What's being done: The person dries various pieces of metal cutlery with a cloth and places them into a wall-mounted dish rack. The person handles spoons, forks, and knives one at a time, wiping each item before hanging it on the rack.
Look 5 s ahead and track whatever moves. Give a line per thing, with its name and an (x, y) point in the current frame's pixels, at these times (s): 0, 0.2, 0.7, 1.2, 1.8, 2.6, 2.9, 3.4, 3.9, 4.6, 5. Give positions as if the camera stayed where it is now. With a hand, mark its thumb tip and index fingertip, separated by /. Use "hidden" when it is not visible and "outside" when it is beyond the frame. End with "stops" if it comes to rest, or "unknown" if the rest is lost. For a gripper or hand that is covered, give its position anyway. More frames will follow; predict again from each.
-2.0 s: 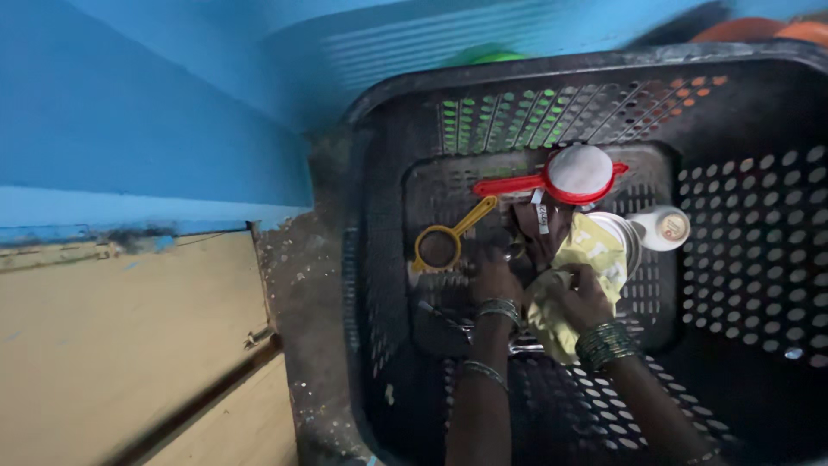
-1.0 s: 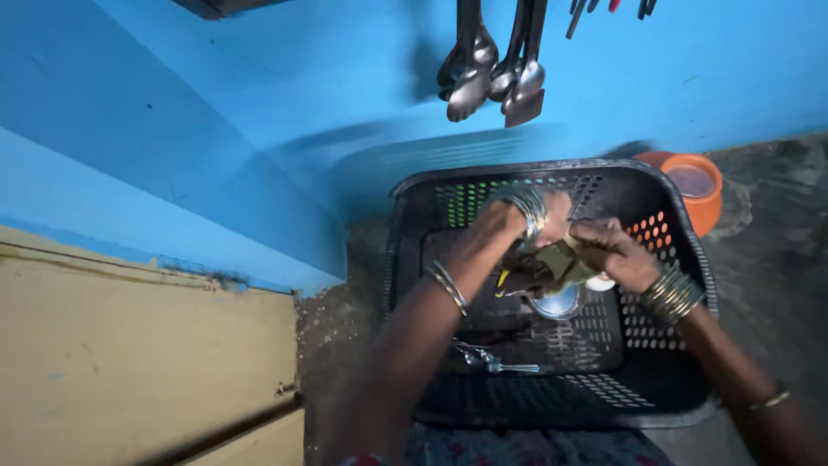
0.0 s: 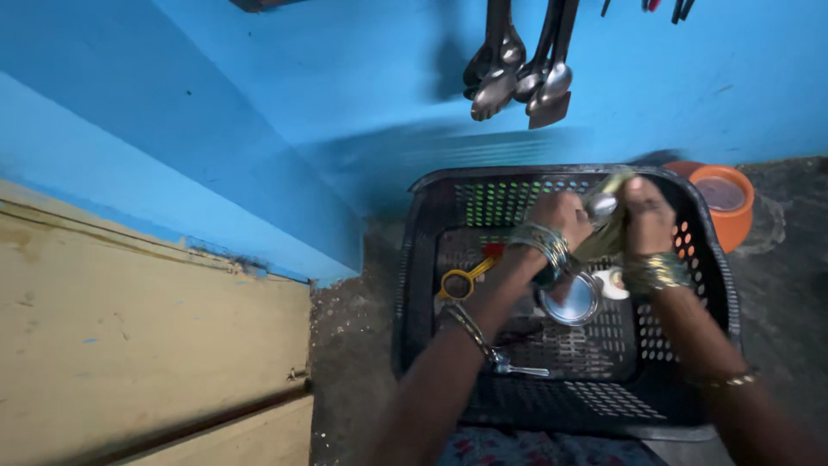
yellow-green and brown cloth: (603, 227) (597, 230) (589, 276) (571, 274) (586, 250) (583, 241) (578, 236) (587, 245) (587, 262) (595, 242) (553, 211)
steel spoon: (602, 207) (588, 222) hidden hidden (592, 203) (579, 188) (564, 193) (578, 194) (598, 201) (573, 186) (585, 194)
left hand: (583, 220)/(577, 220) (569, 225)/(563, 228) (584, 233)/(570, 243) (602, 245)/(581, 230) (581, 212)/(579, 223) (572, 202)/(557, 202) (558, 205)/(554, 206) (569, 205)/(566, 209) (586, 213)/(580, 214) (561, 204)/(558, 208) (572, 222)/(569, 220)
right hand: (636, 177)/(616, 180) (639, 194)/(606, 195) (616, 250)/(592, 237) (596, 239)/(586, 229) (616, 182)/(602, 195) (583, 193)/(568, 200) (580, 223)/(556, 203) (569, 233)/(556, 230) (565, 264)/(558, 248) (632, 198)/(601, 194) (581, 209)/(565, 207)

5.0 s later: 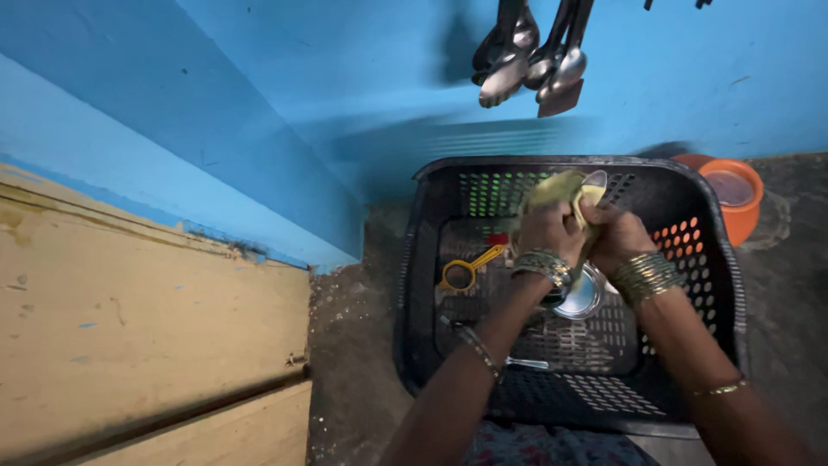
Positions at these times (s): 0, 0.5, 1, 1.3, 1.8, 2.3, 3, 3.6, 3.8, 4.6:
yellow-green and brown cloth: (559, 205) (560, 275) (574, 262) (557, 267) (554, 261) (575, 292) (581, 284) (607, 183) (614, 185) (609, 197)
steel spoon: (593, 188) (579, 183) (585, 186) (570, 181) (554, 179) (570, 190) (583, 193) (596, 196) (595, 192) (600, 176)
left hand: (578, 216)/(574, 214) (583, 169)/(585, 161) (582, 180)/(581, 182) (559, 157)/(560, 167) (537, 142)/(548, 149) (542, 134)/(553, 141) (586, 235)/(583, 237) (595, 230)/(593, 226) (592, 230)/(586, 222) (607, 188)/(572, 165)
right hand: (588, 202)/(571, 201) (576, 219)/(573, 203) (586, 199)/(570, 203) (566, 198)/(562, 192) (562, 210)/(562, 205) (604, 234)/(600, 245) (585, 245)/(577, 226) (615, 176)/(620, 174) (624, 170)/(626, 176) (611, 196)/(598, 188)

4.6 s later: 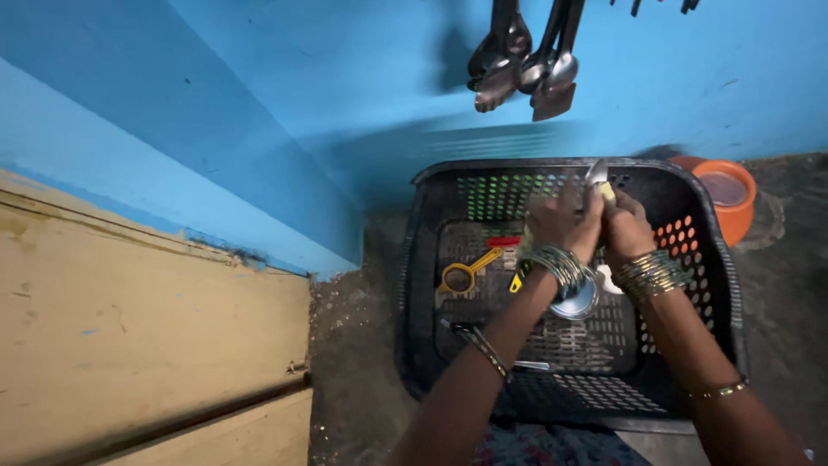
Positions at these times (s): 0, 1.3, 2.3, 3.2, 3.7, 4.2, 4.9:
yellow-green and brown cloth: (603, 199) (619, 255) (636, 217) outside (697, 31) (759, 51) (686, 150)
steel spoon: (594, 179) hidden (651, 140) outside outside outside hidden
left hand: (600, 190)/(566, 168) (594, 170)/(589, 178) (645, 107)/(646, 120) outside outside outside (664, 167)/(667, 127)
right hand: (604, 198)/(591, 190) (658, 189)/(646, 182) (650, 152)/(650, 143) outside outside outside (676, 154)/(691, 118)

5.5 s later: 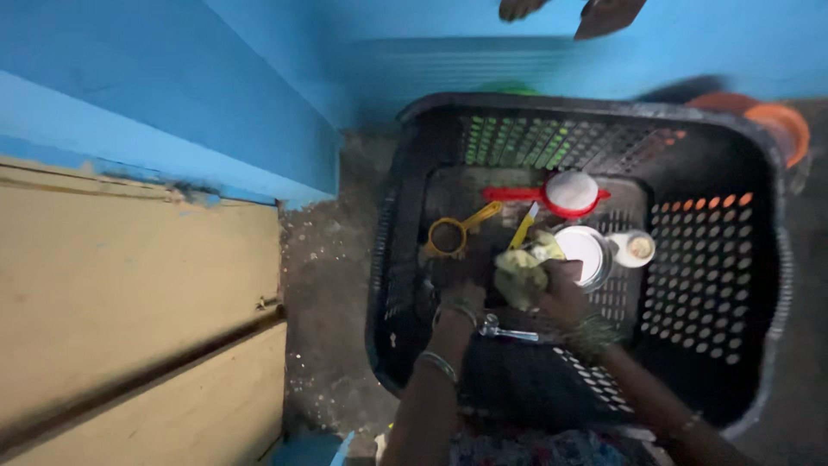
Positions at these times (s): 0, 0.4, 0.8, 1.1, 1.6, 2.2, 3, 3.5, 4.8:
yellow-green and brown cloth: (528, 268) (524, 252) (517, 256) (534, 256) (528, 263) (526, 265) (565, 272) (668, 225) (728, 230)
left hand: (488, 299)/(482, 288) (487, 284)/(482, 277) (482, 276)/(484, 275) (485, 257)/(491, 249) (488, 301)/(489, 297) (475, 305)/(474, 290) (512, 281)/(506, 271) (636, 217)/(625, 231) (773, 122)/(731, 136)
right hand: (526, 284)/(536, 268) (494, 278)/(503, 259) (507, 274)/(517, 254) (563, 249)/(574, 244) (551, 280)/(564, 267) (524, 288)/(535, 275) (594, 277)/(600, 266) (667, 245)/(662, 219) (815, 137)/(806, 122)

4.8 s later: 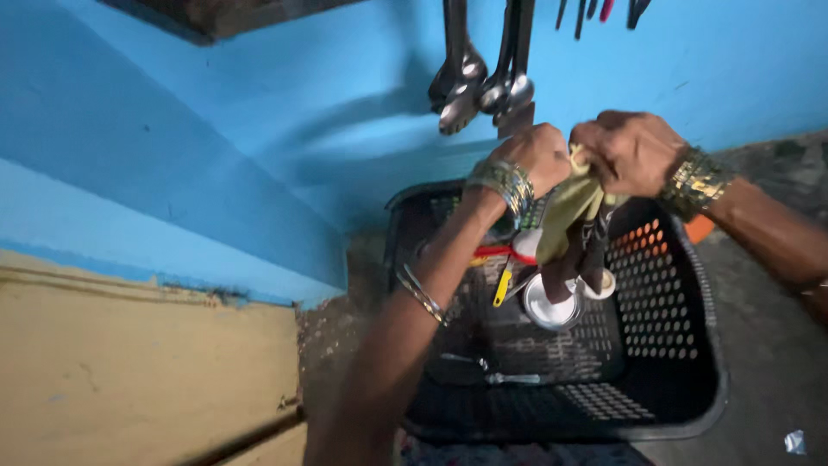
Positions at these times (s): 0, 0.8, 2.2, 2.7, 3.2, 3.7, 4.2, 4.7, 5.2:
yellow-green and brown cloth: (573, 220) (563, 229) (479, 242) (525, 258) (529, 270) (554, 245) (556, 251) (546, 266) (546, 185)
steel spoon: hidden (568, 148) (535, 160) (522, 166) (533, 197) hidden hidden hidden (563, 193)
left hand: (560, 156)/(548, 167) (557, 163)/(551, 176) (534, 153)/(543, 158) (522, 153)/(534, 162) (518, 155)/(529, 161) (532, 203)/(533, 211) (544, 230)/(538, 247) (527, 236)/(520, 248) (559, 211)/(563, 225)
right hand: (587, 159)/(581, 154) (572, 164)/(553, 169) (544, 184)/(530, 186) (542, 211)/(534, 218) (552, 235)/(542, 248) (610, 207)/(584, 206) (554, 236)/(543, 226) (564, 237)/(553, 217) (578, 171)/(573, 177)

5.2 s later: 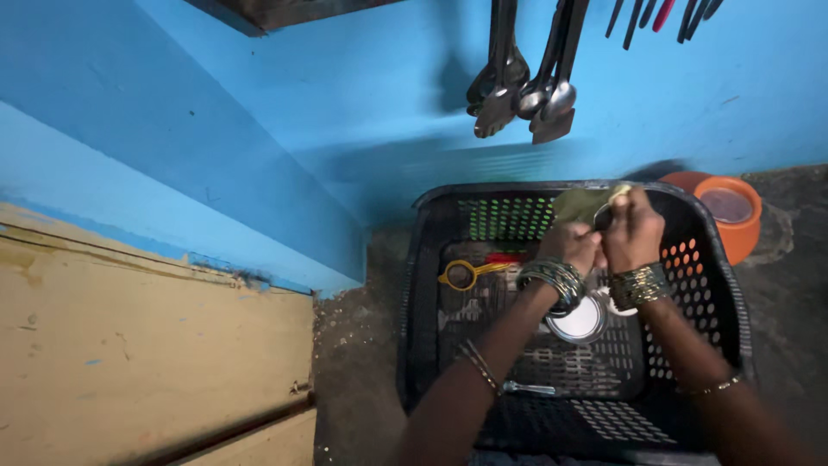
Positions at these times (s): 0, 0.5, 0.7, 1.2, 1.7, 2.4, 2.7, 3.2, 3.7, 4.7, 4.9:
yellow-green and brown cloth: (585, 207) (595, 281) (583, 226) (581, 289) (583, 280) (568, 315) (611, 238) (601, 255) (612, 185) (777, 100) (827, 48)
steel spoon: (603, 216) (585, 194) (610, 213) (588, 199) (584, 202) (573, 191) (575, 224) (589, 205) (607, 182) (799, 37) outside
left hand: (597, 235)/(600, 250) (592, 216)/(593, 200) (604, 247)/(607, 229) (603, 201)/(587, 192) (581, 188)/(591, 184) (571, 187)/(566, 184) (582, 239)/(572, 237) (603, 235)/(600, 238) (614, 191)/(595, 203) (736, 65)/(737, 52) (771, 21)/outside
right hand: (621, 194)/(615, 201) (601, 203)/(586, 210) (599, 211)/(585, 221) (575, 240)/(582, 213) (587, 220)/(575, 218) (589, 242)/(576, 245) (663, 202)/(633, 207) (599, 229)/(586, 209) (627, 166)/(619, 181) outside outside

